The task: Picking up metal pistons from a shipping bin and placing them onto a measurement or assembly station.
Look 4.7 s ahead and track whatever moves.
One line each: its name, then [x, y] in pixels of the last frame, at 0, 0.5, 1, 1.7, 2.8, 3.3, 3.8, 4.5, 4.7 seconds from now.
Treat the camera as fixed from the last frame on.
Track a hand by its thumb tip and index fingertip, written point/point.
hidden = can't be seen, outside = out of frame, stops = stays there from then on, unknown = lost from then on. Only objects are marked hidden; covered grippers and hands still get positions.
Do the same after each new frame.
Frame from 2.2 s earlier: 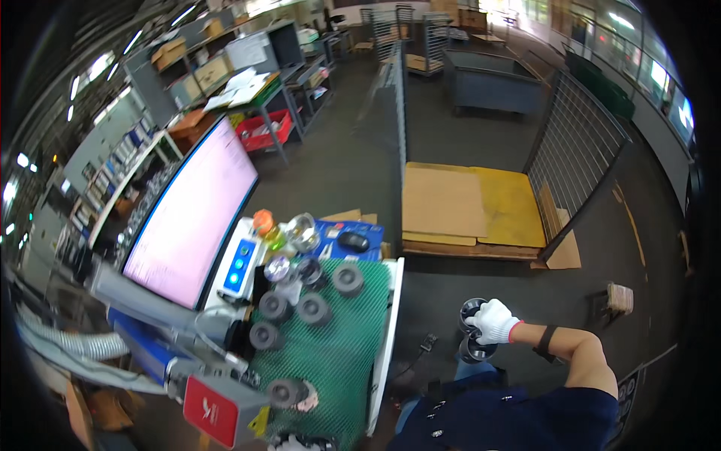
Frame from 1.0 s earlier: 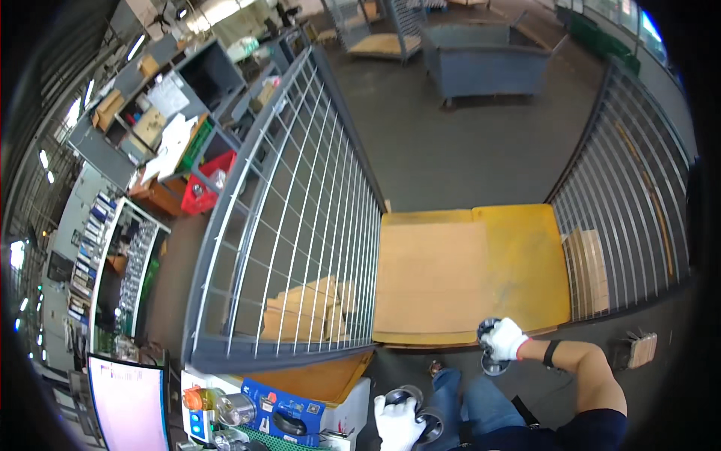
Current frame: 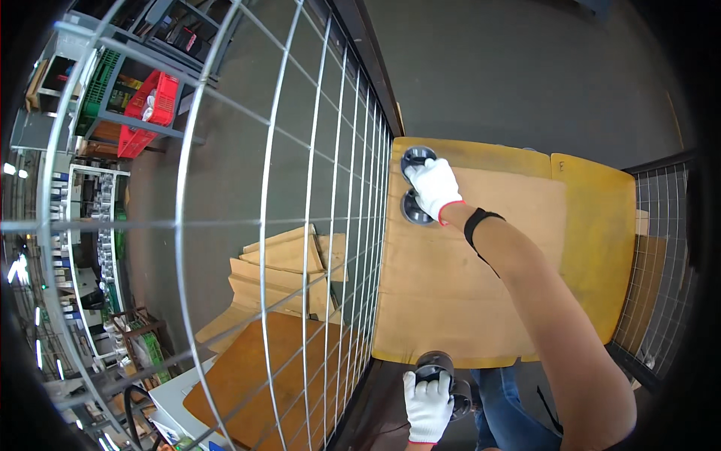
pair of metal pistons: [444, 383] [427, 322] [416, 255] [407, 255] [412, 282] [412, 282] [412, 282] hidden hidden
left hand: [448, 396]/[445, 374] [428, 337]/[430, 314] [409, 266]/[415, 249] [418, 300]/[409, 287] [474, 440]/[464, 429] outside outside outside outside
right hand: [408, 179]/[419, 172] [425, 202]/[418, 175] [463, 275]/[462, 251] [410, 249]/[422, 236] [530, 380]/[530, 377] [553, 384]/[559, 383] [497, 397]/[501, 391] outside outside

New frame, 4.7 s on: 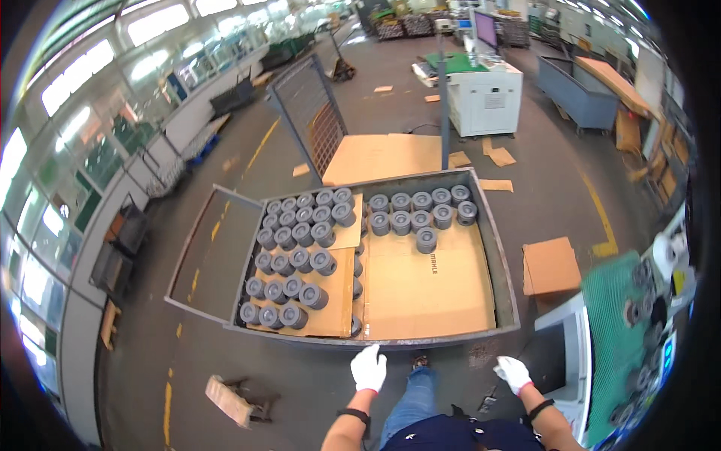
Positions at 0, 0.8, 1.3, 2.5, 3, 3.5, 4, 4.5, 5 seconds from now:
grey metal piston: [426, 240] [431, 241] [421, 315] stops
grey metal piston: [401, 222] [401, 222] [401, 222] [386, 298] stops
grey metal piston: [380, 223] [380, 223] [380, 223] [380, 223] [381, 223] [412, 276] [425, 285] stops
grey metal piston: [379, 204] [379, 204] [379, 204] [379, 204] [379, 204] [379, 204] [379, 204] [386, 226] [395, 278]
left hand: [383, 356]/[377, 348] [382, 340]/[379, 339] [358, 289]/[353, 276] [364, 295]/[358, 282] stops
right hand: [501, 361]/[497, 360] [429, 260]/[436, 253] [438, 325]/[435, 323] [401, 309]/[401, 304] [390, 241]/[392, 229] [427, 285]/[425, 280] [400, 241]/[399, 231] [390, 240]/[396, 234] [410, 291]/[409, 288]

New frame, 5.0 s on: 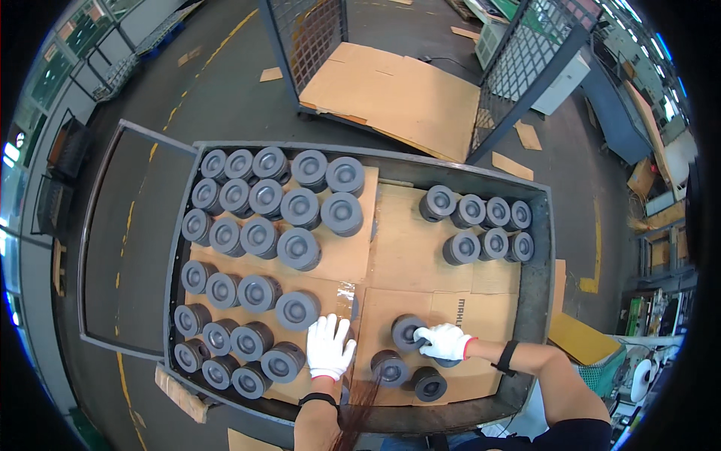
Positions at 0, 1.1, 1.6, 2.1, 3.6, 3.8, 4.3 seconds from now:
grey metal piston: [461, 248] [486, 331] stops
grey metal piston: [437, 203] [437, 203] [437, 202] [446, 302] [449, 310] stops
grey metal piston: [469, 211] [469, 211] [469, 211] [469, 211] [467, 212] [464, 217] [513, 368]
right hand: [423, 349]/[420, 338] [492, 346]/[496, 338] [438, 226]/[445, 210] [451, 321]/[456, 309] [471, 235]/[479, 217] [465, 229]/[477, 218] [510, 372]/[527, 367]

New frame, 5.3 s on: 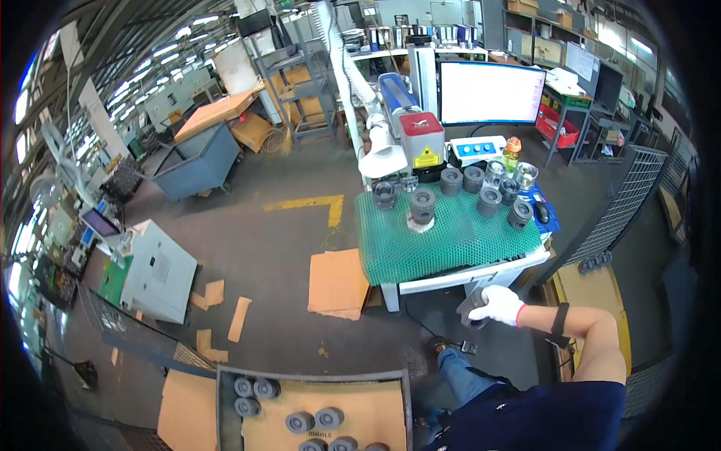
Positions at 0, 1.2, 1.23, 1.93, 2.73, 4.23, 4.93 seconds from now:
grey metal piston: [475, 309] [392, 242] [388, 241] [403, 243] [448, 225] [420, 207] [420, 207]
grey metal piston: [421, 206] [421, 206] [421, 206] [421, 206] [404, 206] [378, 275] [413, 284]
left hand: outside [407, 260]/[369, 243] [399, 259]/[361, 248] [423, 261]/[392, 236] [420, 214]/[394, 197] [397, 289]/[363, 269] [412, 286]/[399, 282]
right hand: [470, 318]/[489, 312] [398, 231]/[383, 246] [395, 228]/[379, 244] [413, 272]/[390, 234] [448, 234]/[453, 220] [434, 238]/[429, 214] [426, 289]/[414, 293]

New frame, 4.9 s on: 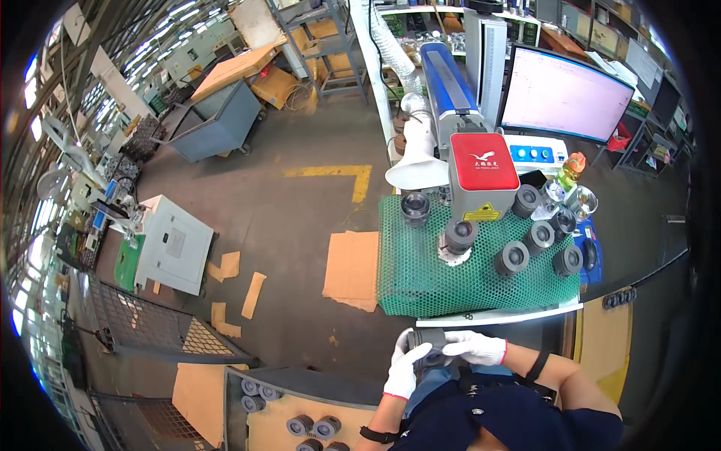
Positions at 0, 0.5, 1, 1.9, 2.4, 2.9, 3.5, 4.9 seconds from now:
grey metal piston: [460, 235] [460, 235] [460, 235] [460, 235] [452, 235] [445, 235] [387, 362] [439, 339]
grey metal piston: [429, 346] [413, 286] [406, 240] stops
grey metal piston: [511, 258] [511, 258] [511, 258] [425, 317] [489, 302] [504, 266] [452, 237] [454, 235]
left hand: [428, 345]/[416, 328] [393, 359]/[385, 348] [405, 339]/[402, 331] [429, 331]/[415, 322] [467, 291]/[453, 276] [462, 250]/[438, 224] [395, 363]/[375, 354] [438, 337]/[435, 322]
right hand: [443, 350]/[430, 344] [411, 298]/[412, 290] [440, 316]/[434, 299] [435, 306]/[416, 300] [497, 287]/[480, 295] [510, 246]/[500, 247] [451, 255]/[450, 219] [456, 350]/[447, 322]

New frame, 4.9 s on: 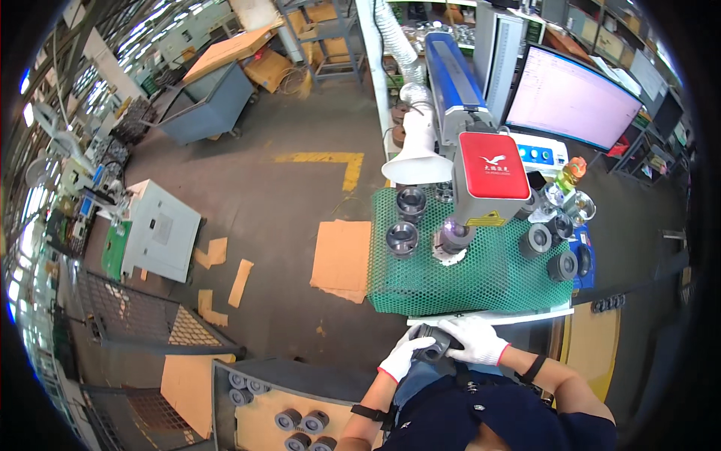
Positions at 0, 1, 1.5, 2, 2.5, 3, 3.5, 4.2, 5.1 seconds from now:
grey metal piston: [433, 342] [415, 271] stops
grey metal piston: [454, 236] [454, 236] [454, 236] [454, 236] [435, 239] [414, 242] [360, 356] [385, 339] [442, 333]
grey metal piston: [535, 240] [539, 235] [499, 274] [429, 316] [519, 288] [450, 241] [451, 237] [447, 243] [455, 233]
left hand: [430, 337]/[427, 321] [418, 317]/[422, 319] [452, 317]/[447, 303] [404, 311]/[420, 298] [473, 250]/[455, 226] [432, 254]/[395, 225] [360, 355]/[345, 343] [399, 346]/[365, 321] [419, 317]/[447, 326]
right hand: [449, 352]/[440, 323] [508, 258]/[515, 240] [496, 261]/[493, 259] [454, 334]/[426, 295] [522, 280]/[519, 275] [462, 257]/[466, 234] [447, 253]/[450, 213] [442, 235]/[449, 208] [453, 320]/[448, 311]

